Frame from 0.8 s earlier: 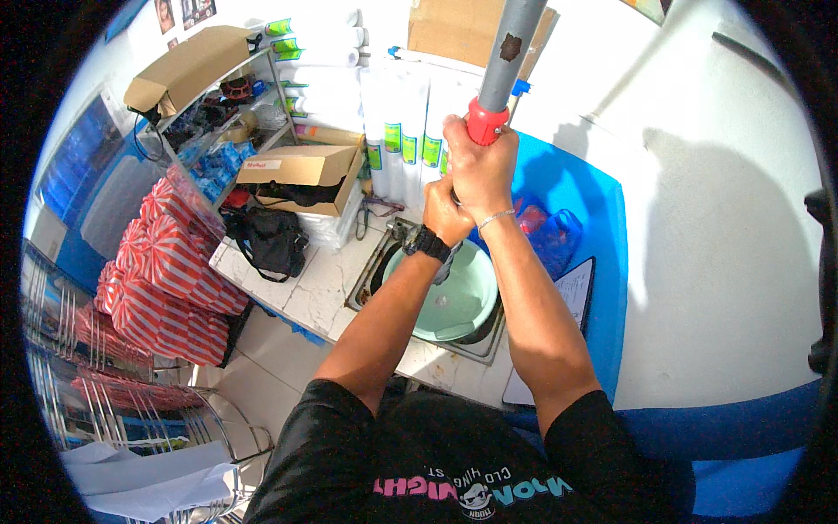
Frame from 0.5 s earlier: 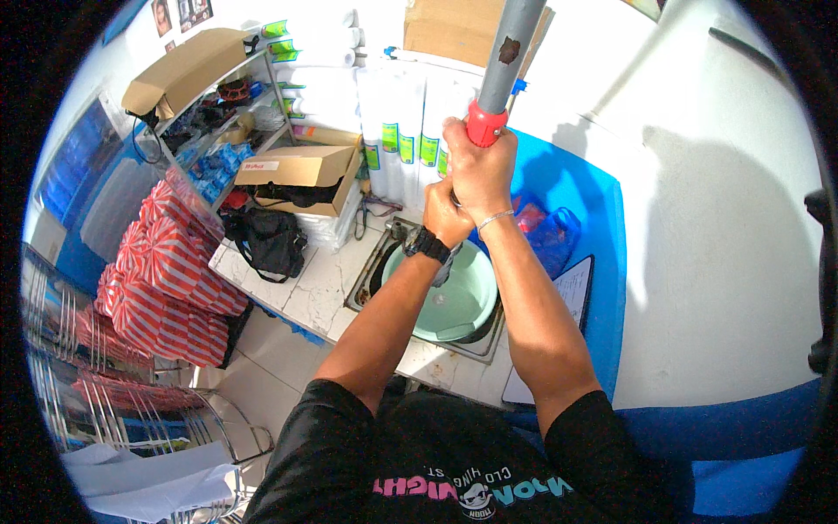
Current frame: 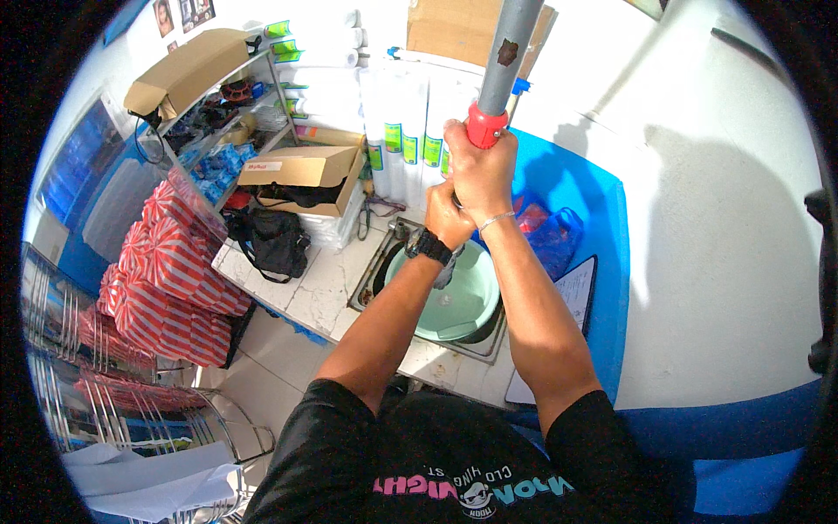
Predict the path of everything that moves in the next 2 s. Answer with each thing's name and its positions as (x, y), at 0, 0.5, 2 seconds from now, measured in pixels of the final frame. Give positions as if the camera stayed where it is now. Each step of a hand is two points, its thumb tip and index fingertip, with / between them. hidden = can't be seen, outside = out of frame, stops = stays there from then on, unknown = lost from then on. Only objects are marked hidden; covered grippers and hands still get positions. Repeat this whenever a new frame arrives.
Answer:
mop with gray and red handle: (486, 127) (477, 127) (449, 101)
left hand: (490, 196)/(477, 189) (482, 198)/(469, 190) (401, 211)/(399, 208)
right hand: (446, 126)/(449, 145) (437, 128)/(441, 149) (358, 84)/(397, 103)

